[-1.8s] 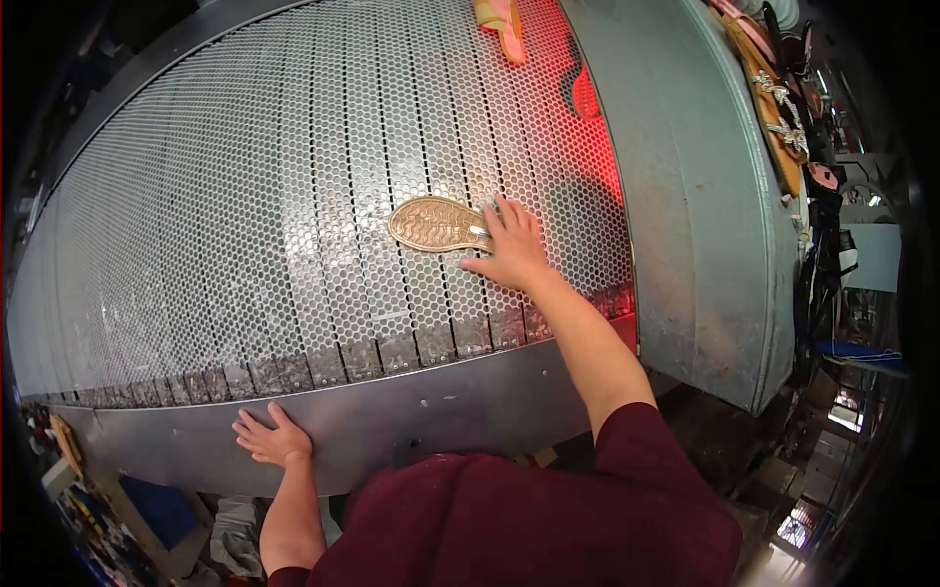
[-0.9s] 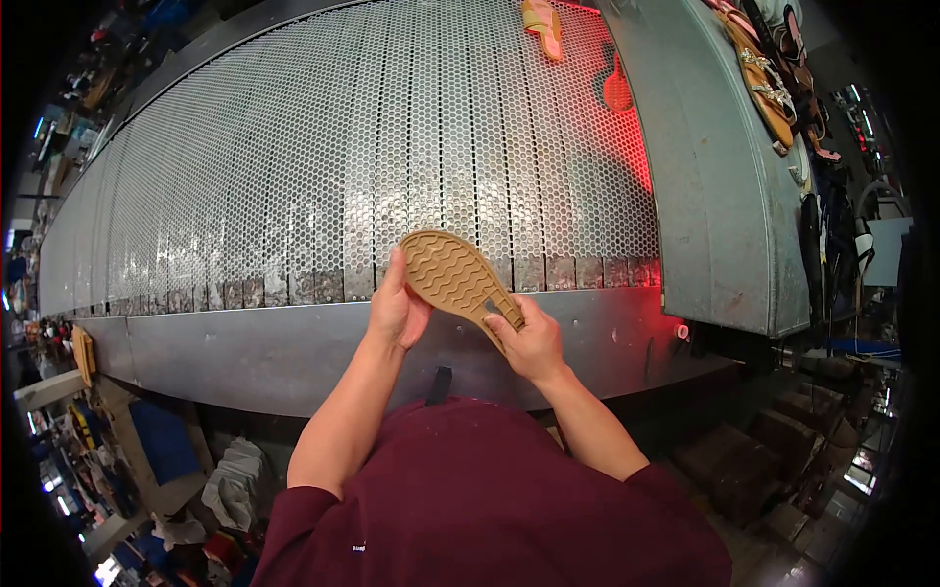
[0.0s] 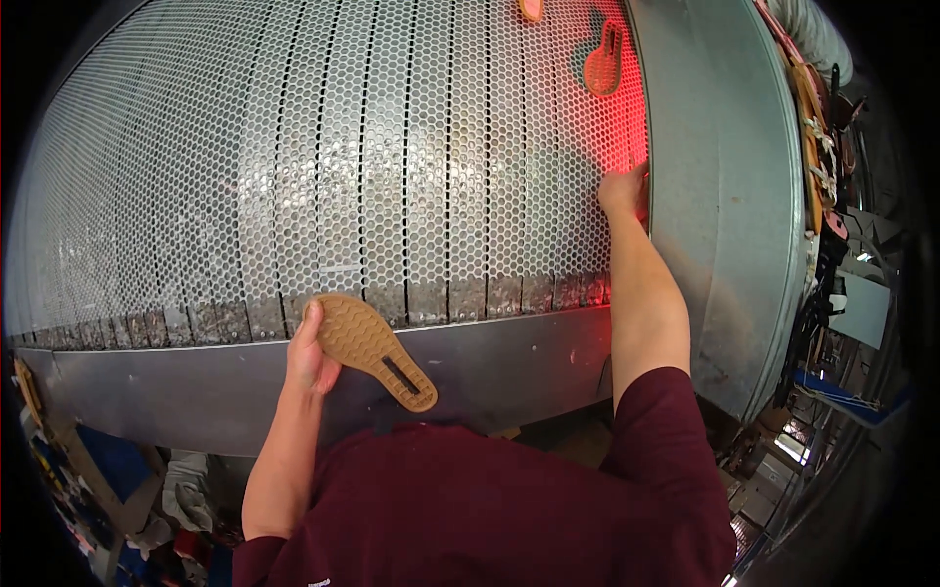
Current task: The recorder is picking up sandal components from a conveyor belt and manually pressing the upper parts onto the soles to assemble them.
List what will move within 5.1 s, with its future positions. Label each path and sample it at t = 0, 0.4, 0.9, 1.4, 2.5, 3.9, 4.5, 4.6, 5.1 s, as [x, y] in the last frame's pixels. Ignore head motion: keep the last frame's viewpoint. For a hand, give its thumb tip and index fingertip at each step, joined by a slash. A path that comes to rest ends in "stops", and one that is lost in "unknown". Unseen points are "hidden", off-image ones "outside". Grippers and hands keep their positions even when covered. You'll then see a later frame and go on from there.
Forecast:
tan rubber sole: [373, 351] [383, 350] [391, 346] [404, 347] [455, 364] [477, 359] [482, 361] [484, 361] [496, 374]
tan strapped sandal upper: hidden hidden [491, 228] [488, 232] [458, 365] [479, 360] [485, 360] [487, 361] [493, 376]
left hand: [313, 303]/[337, 297] [326, 302]/[346, 297] [329, 293]/[352, 288] [340, 295]/[365, 288] [448, 338]/[430, 284] [475, 328]/[464, 292] [478, 328]/[466, 300] [479, 330]/[465, 302] [499, 354]/[488, 343]
right hand: [614, 172]/[656, 156] [600, 139]/[599, 134] [530, 270]/[542, 238] [502, 260]/[492, 246] [474, 381]/[461, 371] [488, 376]/[477, 362] [495, 376]/[483, 362] [496, 376]/[485, 362] [499, 388]/[489, 374]

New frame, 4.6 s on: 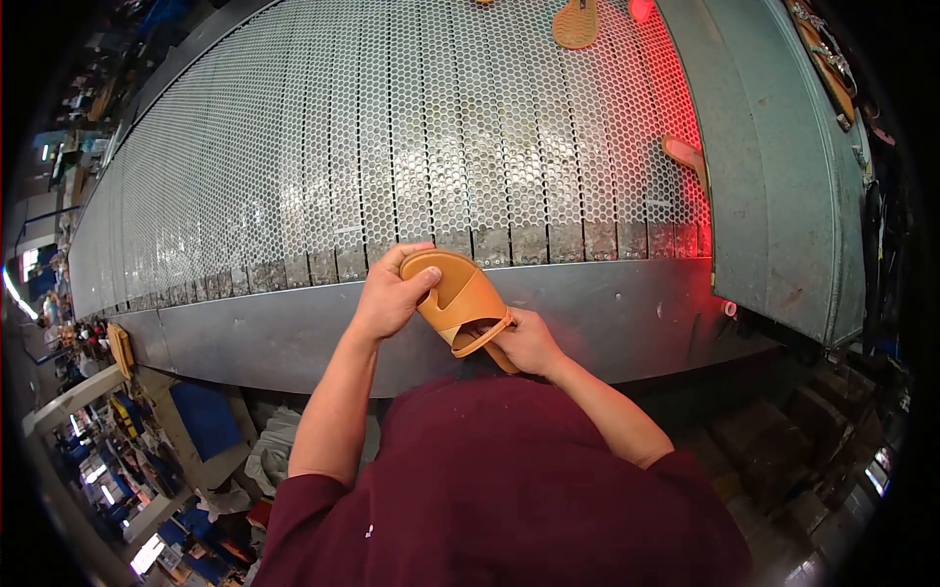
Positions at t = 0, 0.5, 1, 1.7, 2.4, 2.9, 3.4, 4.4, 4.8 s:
tan rubber sole: [460, 308] [475, 323] [493, 313] [526, 298] [532, 306] [537, 314] [532, 318] [578, 319] [587, 320]
tan strapped sandal upper: [463, 308] [472, 325] [493, 313] [527, 295] [532, 305] [536, 313] [525, 316] [565, 314] [581, 317]
left hand: [436, 269]/[432, 247] [460, 295]/[459, 288] [473, 271]/[478, 260] [488, 273]/[489, 270] [489, 259]/[493, 255] [511, 272]/[506, 271] [470, 292]/[460, 279] [593, 342]/[602, 295] [604, 347]/[615, 297]
right hand: [482, 329]/[475, 316] [485, 342]/[482, 329] [510, 332]/[503, 321] [542, 311]/[531, 306] [550, 322]/[541, 313] [553, 326]/[547, 319] [578, 316]/[577, 321] [611, 340]/[611, 293] [621, 344]/[623, 291]

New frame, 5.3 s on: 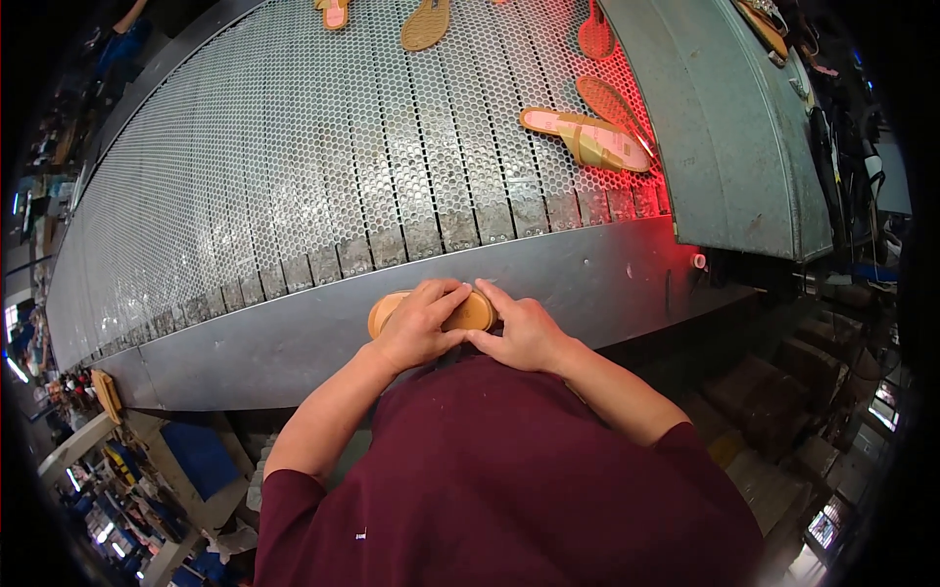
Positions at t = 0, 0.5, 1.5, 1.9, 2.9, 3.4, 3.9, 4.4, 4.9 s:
tan rubber sole: [436, 313] [477, 290] [510, 241] [525, 242] [561, 246] [581, 222] [559, 208] stops
tan strapped sandal upper: [432, 313] [478, 289] [532, 241] [556, 238] [602, 239] [617, 216] [612, 200] [616, 200] [623, 199]
left hand: [466, 335]/[468, 288] [496, 308]/[494, 253] [499, 151]/[507, 153] [491, 148]/[505, 152] [540, 208]/[544, 220] [567, 272]/[569, 266] [551, 260]/[556, 255] [556, 259]/[559, 254] [571, 274]/[570, 261]
right hand: [475, 334]/[479, 281] [507, 286]/[502, 250] [556, 191]/[530, 173] [538, 204]/[521, 213] [572, 208]/[558, 222] [599, 177]/[575, 180] [579, 291]/[561, 275] [576, 277]/[558, 264] [582, 275]/[568, 268]

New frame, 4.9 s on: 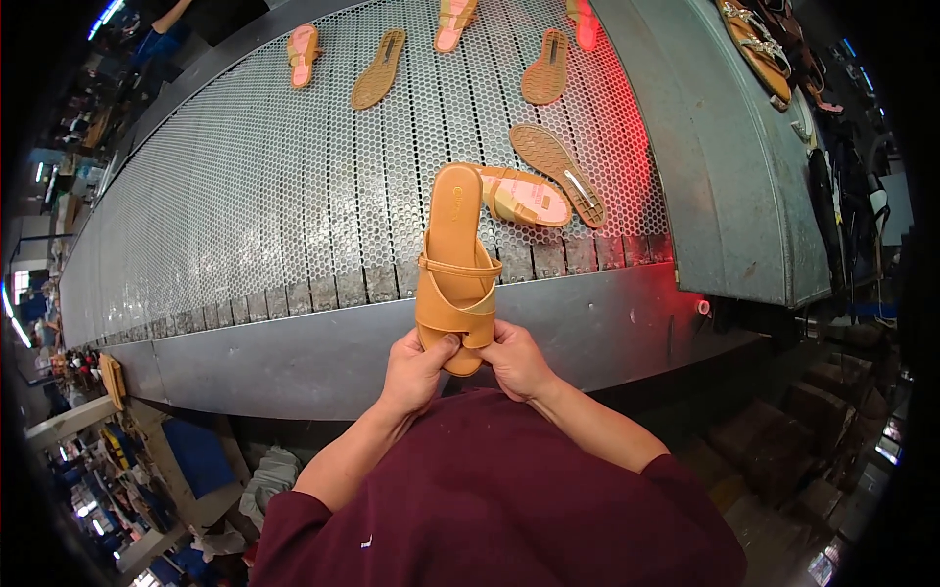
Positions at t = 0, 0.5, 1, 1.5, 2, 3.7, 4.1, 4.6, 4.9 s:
tan rubber sole: [457, 271] [528, 309] [542, 308] [546, 309] [501, 299] hidden hidden hidden hidden
tan strapped sandal upper: [457, 271] [526, 327] [541, 326] [550, 317] [505, 298] [301, 144] stops
tan rubber sole: [558, 172] [558, 172] [558, 172] [558, 172] [558, 172] [555, 166] [553, 283] [560, 297] [564, 306]
tan strapped sandal upper: [514, 195] [514, 195] [514, 195] [514, 195] [514, 195] [505, 191] [484, 221] [566, 312] [594, 296]
left hand: [453, 335]/[459, 322] [471, 374]/[464, 365] [489, 376]/[477, 370] [500, 363]/[495, 355] [479, 343]/[481, 331] [535, 232]/[540, 194] [462, 225]/[457, 210] [520, 273]/[526, 268] [528, 266]/[514, 253]
right hand: [468, 337]/[459, 328] [544, 315]/[515, 287] [538, 314]/[526, 301] [542, 306]/[532, 294] [549, 296]/[528, 284] [571, 211]/[581, 182] [566, 326]/[573, 297] [586, 337]/[573, 336] [598, 315]/[588, 312]

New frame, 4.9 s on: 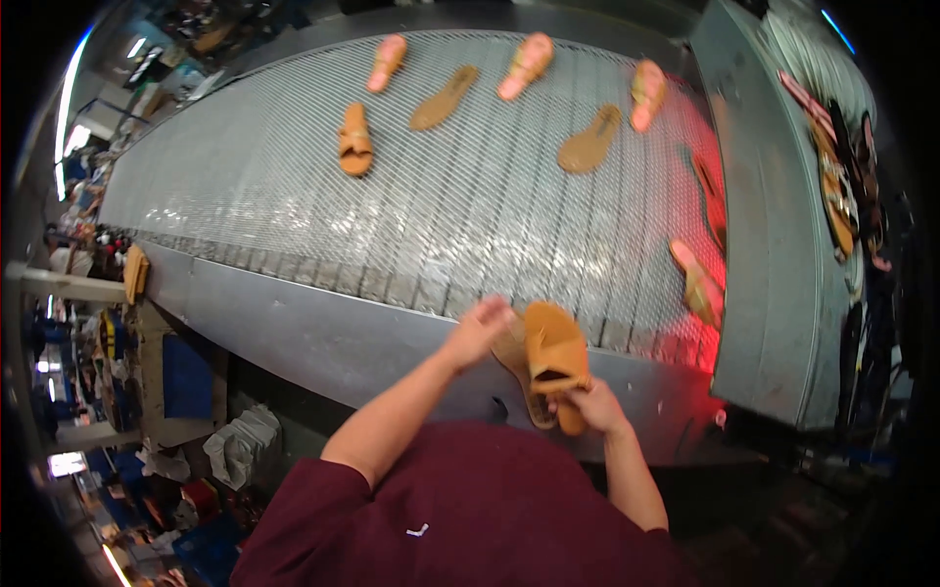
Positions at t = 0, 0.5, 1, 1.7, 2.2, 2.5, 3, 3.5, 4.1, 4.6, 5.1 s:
tan rubber sole: [517, 361] [531, 348] [562, 340] [578, 348] [580, 355] [581, 361] [591, 376] [607, 379] [637, 368] [652, 373] [655, 378]
tan strapped sandal upper: [557, 364] [563, 362] [559, 346] [573, 353] [574, 359] [575, 364] [582, 379] [597, 381] [628, 366] [641, 373] [644, 378]
left hand: [508, 315]/[505, 301] [507, 305]/[505, 303] [544, 317]/[542, 289] [556, 316]/[558, 298] [556, 320]/[557, 304] [558, 334]/[554, 323] [565, 346]/[562, 335] [582, 355]/[577, 350] [585, 343]/[584, 345] [602, 332]/[602, 331] [601, 333]/[601, 330]
right hand: [564, 388]/[555, 382] [558, 388]/[553, 381] [549, 379]/[543, 380] [558, 383]/[552, 383] [557, 386]/[553, 382] [557, 391]/[551, 382] [559, 400]/[554, 392] [569, 403]/[565, 392] [607, 383]/[599, 380] [617, 390]/[609, 390] [617, 398]/[609, 392]

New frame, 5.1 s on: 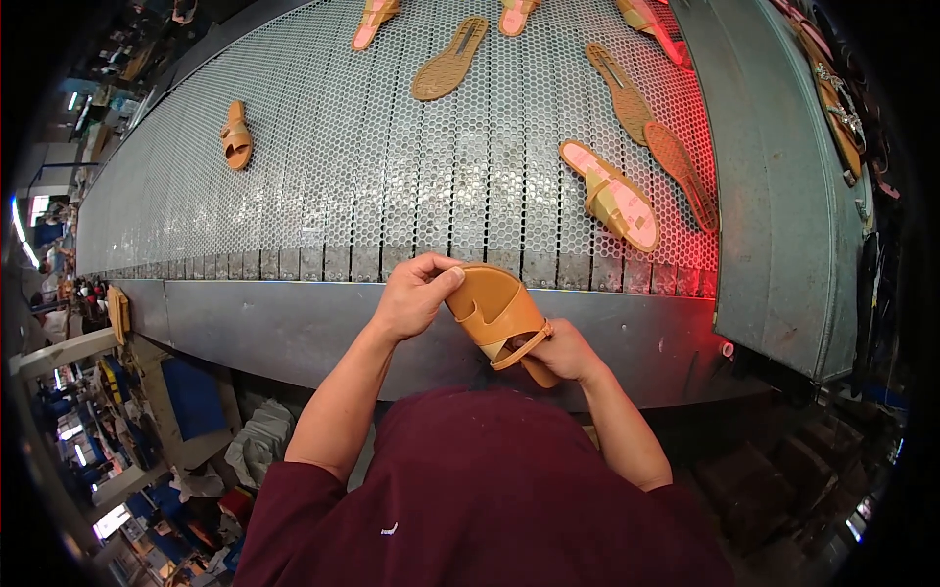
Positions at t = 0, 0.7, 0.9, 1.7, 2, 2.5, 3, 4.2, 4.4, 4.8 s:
tan rubber sole: [501, 320] [487, 328] [486, 339] [518, 342] [534, 342] [529, 347] [542, 346] [641, 315] [644, 319] [646, 310]
tan strapped sandal upper: [501, 320] [484, 325] [483, 335] [501, 335] [525, 338] [523, 344] [538, 344] [640, 320] [643, 323] [645, 313]
left hand: [457, 269]/[464, 265] [431, 284]/[436, 283] [422, 309]/[417, 300] [535, 367]/[554, 332] [548, 370]/[564, 324] [547, 377]/[565, 332] [564, 371]/[580, 324] [659, 252]/[658, 243] [658, 252]/[658, 245] [653, 230]/[651, 223]
right hand: [516, 343]/[508, 336] [531, 349]/[537, 352] [537, 345]/[538, 356] [559, 365]/[569, 325] [569, 373]/[576, 322] [570, 376]/[576, 328] [585, 348]/[586, 320] [670, 263]/[657, 252] [670, 261]/[656, 254] [672, 271]/[653, 263]

